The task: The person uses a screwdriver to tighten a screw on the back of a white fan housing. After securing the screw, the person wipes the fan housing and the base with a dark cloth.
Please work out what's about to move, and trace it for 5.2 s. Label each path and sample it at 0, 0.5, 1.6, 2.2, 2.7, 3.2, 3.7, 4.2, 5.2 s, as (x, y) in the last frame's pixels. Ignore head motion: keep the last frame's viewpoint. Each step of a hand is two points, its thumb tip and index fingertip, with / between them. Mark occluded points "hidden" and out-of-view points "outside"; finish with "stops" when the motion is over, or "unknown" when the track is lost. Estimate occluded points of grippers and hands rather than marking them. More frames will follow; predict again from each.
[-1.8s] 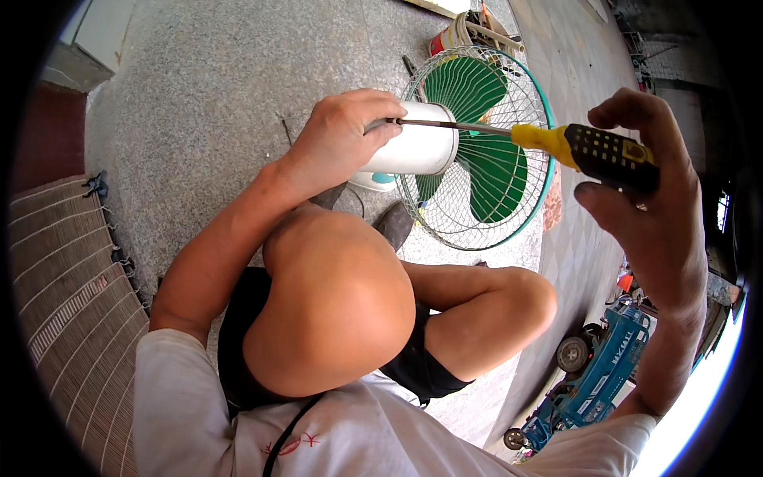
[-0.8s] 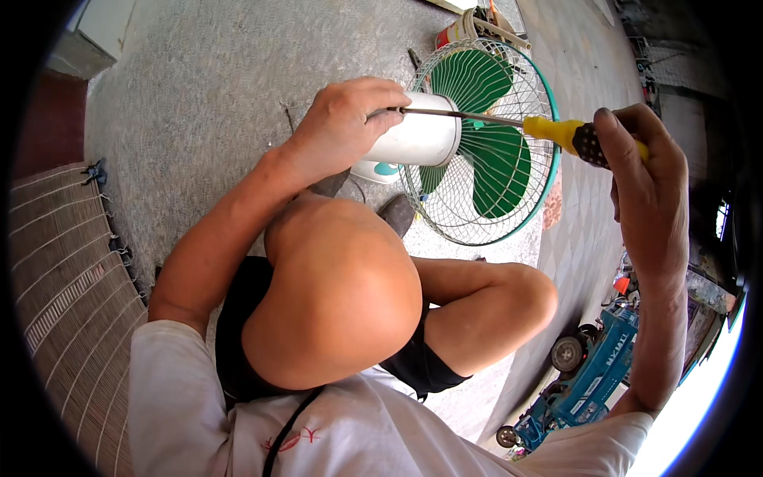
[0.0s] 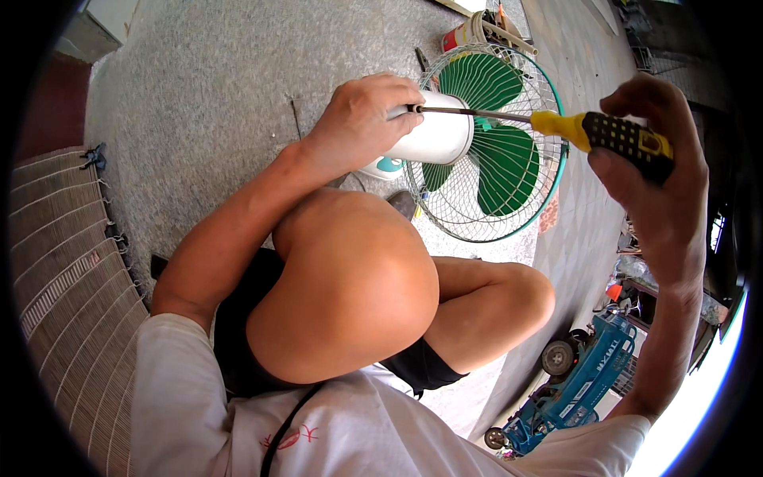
yellow and black screwdriver: (558, 125) (558, 129) (547, 149) (545, 150) (546, 151) (553, 117) (551, 120) (550, 117) (549, 113)
left hand: (415, 122)/(419, 100) (414, 119)/(421, 98) (414, 117)/(420, 97) (407, 153)/(401, 82) stops
right hand: (598, 140)/(615, 95) (605, 153)/(613, 112) (586, 184)/(601, 148) (581, 184)/(589, 143) (581, 189)/(594, 141) (596, 132)/(608, 102) (599, 141)/(609, 104) (603, 134)/(611, 97) (596, 115)/(607, 120)

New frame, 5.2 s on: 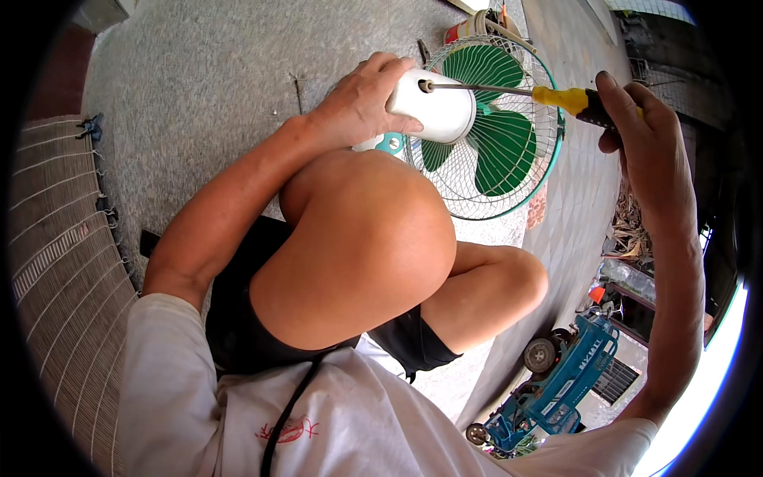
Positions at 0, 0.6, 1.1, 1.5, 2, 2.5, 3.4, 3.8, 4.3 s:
yellow and black screwdriver: (551, 97) (548, 103) (543, 122) (546, 112) (534, 122) (545, 95) (540, 118) (543, 114) (542, 109)
right hand: (593, 101)/(602, 107) (581, 112)/(589, 123) (571, 154)/(575, 121) (571, 124)/(577, 125) (569, 159)/(573, 121) (577, 99)/(586, 107) (576, 157)/(585, 118) (581, 149)/(586, 120) (578, 134)/(584, 117)

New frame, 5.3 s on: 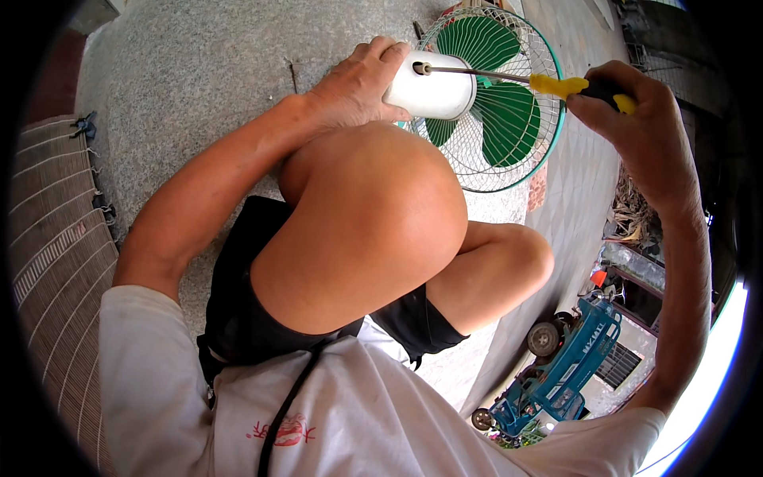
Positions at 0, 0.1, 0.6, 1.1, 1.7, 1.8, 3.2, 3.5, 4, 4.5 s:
yellow and black screwdriver: (546, 85) (546, 84) (529, 80) (530, 79) (528, 86) (530, 91) (569, 85) (602, 97) (463, 54) (443, 51)
right hand: (571, 102)/(585, 92) (570, 101)/(584, 86) (575, 112)/(577, 67) (575, 111)/(581, 68) (562, 109)/(563, 66) (574, 121)/(567, 86) (602, 100)/(602, 85) (597, 135)/(575, 106) (429, 78)/(453, 72) (430, 75)/(444, 62)

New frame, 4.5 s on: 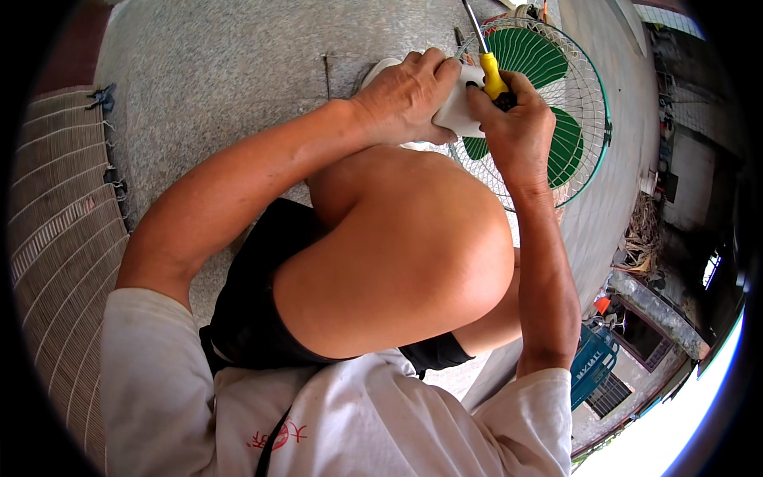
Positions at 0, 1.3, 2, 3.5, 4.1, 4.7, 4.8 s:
yellow and black screwdriver: (490, 67) (498, 68) (505, 70) (597, 172) (597, 203) (594, 198) (595, 196)
left hand: (442, 134)/(454, 69) (440, 134)/(453, 67) (435, 132)/(448, 66) (451, 94)/(466, 79) (455, 100)/(467, 84) stops
right hand: (474, 90)/(489, 78) (474, 91)/(491, 75) (475, 87)/(490, 84) (585, 211)/(609, 175) (621, 247)/(634, 220) (624, 240)/(641, 208) (624, 239)/(641, 205)

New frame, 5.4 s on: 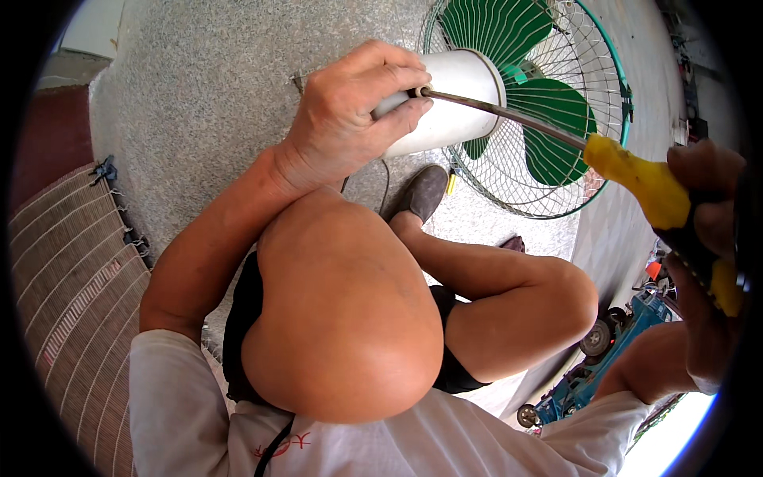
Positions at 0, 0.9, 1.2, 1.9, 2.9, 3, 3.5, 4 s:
yellow and black screwdriver: (618, 165) (615, 149) (613, 130) (590, 154) (603, 123) (594, 149) (595, 123) (595, 121)
right hand: (656, 240)/(691, 157) (667, 225)/(694, 131) (672, 231)/(701, 134) (656, 236)/(674, 143) (640, 150)/(670, 93) (628, 194)/(658, 139) (639, 165)/(636, 103) (628, 129)/(639, 123)

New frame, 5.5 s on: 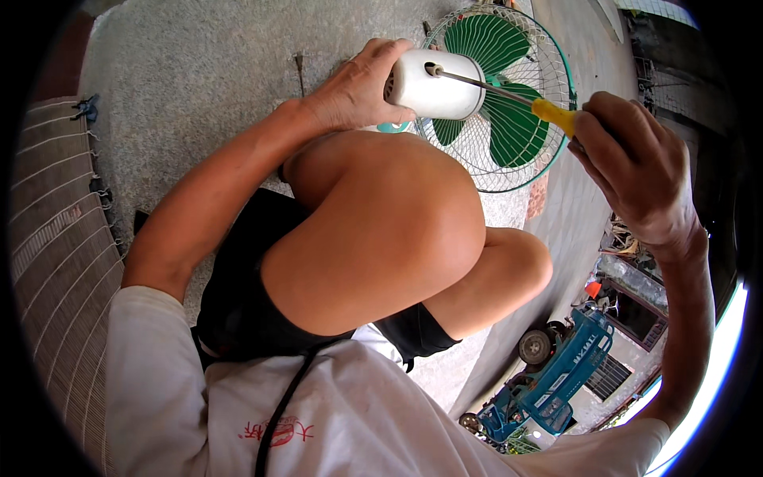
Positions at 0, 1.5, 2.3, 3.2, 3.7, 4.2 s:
yellow and black screwdriver: (548, 112) (548, 100) (549, 93) (553, 84) (552, 55) (555, 81)
right hand: (583, 149)/(581, 121) (592, 138)/(576, 101) (585, 128)/(578, 88) (594, 119)/(589, 81) (581, 94)/(593, 50) (585, 112)/(585, 69)

